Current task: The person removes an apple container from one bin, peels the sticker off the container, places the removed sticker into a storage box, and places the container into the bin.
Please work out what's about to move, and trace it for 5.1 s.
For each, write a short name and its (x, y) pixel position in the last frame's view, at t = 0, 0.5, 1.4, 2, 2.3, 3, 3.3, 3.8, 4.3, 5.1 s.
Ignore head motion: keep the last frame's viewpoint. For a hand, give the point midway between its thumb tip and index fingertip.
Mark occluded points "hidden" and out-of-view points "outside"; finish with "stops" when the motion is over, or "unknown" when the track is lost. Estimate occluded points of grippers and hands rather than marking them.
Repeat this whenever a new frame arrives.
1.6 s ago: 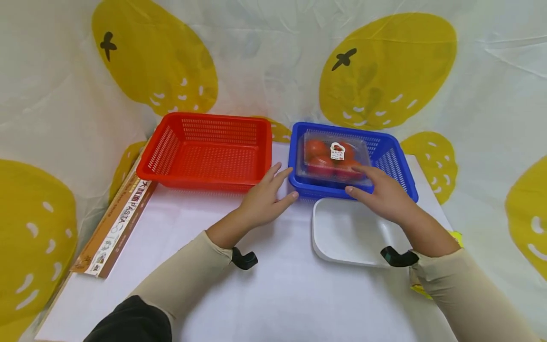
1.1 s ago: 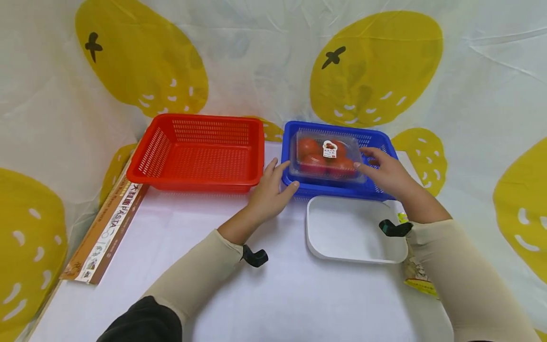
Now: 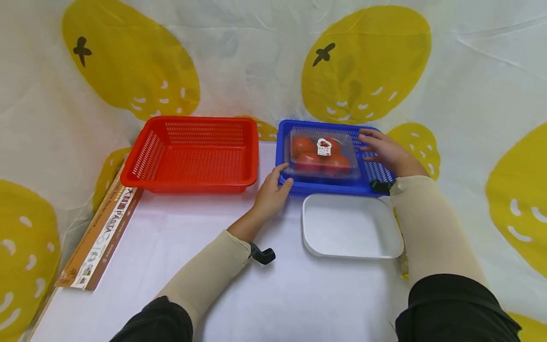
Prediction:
clear plastic container of red fruit: (321, 154) (321, 154) (322, 154) (323, 153) (325, 151) (331, 142) (334, 136) (339, 139) (347, 153) (299, 195)
white fruit label sticker: (324, 147) (324, 147) (324, 147) (323, 144) (324, 144) (333, 134) (336, 128) (342, 129) (350, 142) (302, 186)
left hand: (295, 170) (296, 171) (296, 172) (296, 172) (296, 172) (297, 171) (296, 171) (296, 170) (290, 166) (258, 176)
right hand: (366, 132) (359, 135) (352, 142) (355, 136) (356, 136) (365, 128) (370, 122) (378, 123) (388, 136) (346, 178)

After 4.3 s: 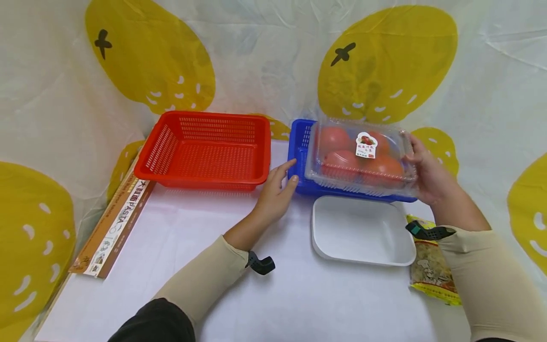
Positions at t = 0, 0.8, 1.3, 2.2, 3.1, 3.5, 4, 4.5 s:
clear plastic container of red fruit: (362, 157) (310, 198) (262, 221) (217, 234) (214, 238) stops
white fruit label sticker: (366, 145) (313, 188) (263, 210) (218, 226) (215, 229) stops
left hand: (302, 167) (269, 176) (218, 197) (185, 217) (192, 224) stops
right hand: (406, 141) (360, 183) (308, 202) (261, 218) (248, 217) (234, 218) (216, 223) (214, 225)

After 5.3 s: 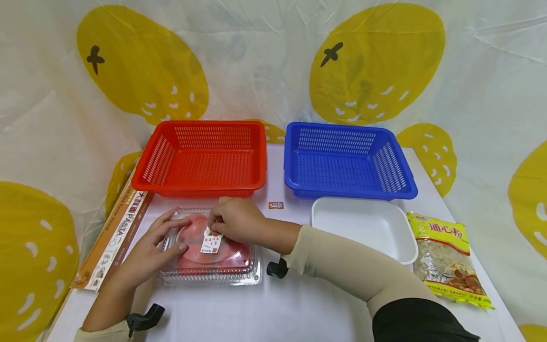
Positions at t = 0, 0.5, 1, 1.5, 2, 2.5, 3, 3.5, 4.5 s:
white fruit label sticker: (211, 240) (211, 241) (223, 231) (282, 221) (334, 227) (332, 234) (328, 231) stops
right hand: (216, 230) (217, 231) (231, 219) (293, 209) (343, 214) (339, 224) (338, 224) (336, 226) (342, 241)

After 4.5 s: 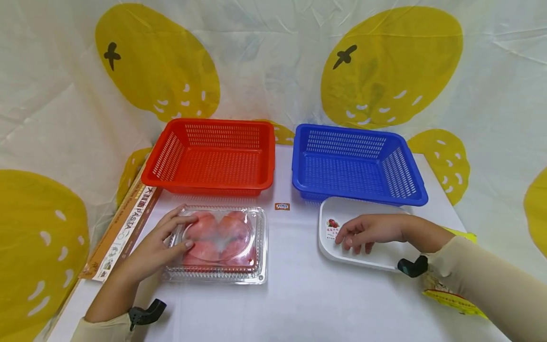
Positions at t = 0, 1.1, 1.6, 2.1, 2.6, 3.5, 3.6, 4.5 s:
clear plastic container of red fruit: (218, 243) (218, 243) (218, 243) (218, 243) (216, 243) (218, 244) (218, 244) (222, 220)
left hand: (200, 233) (175, 203) (149, 168) (158, 169) stops
right hand: (348, 245) (310, 224) (275, 215) (259, 214) (257, 217) (260, 218) (261, 217) (268, 188)

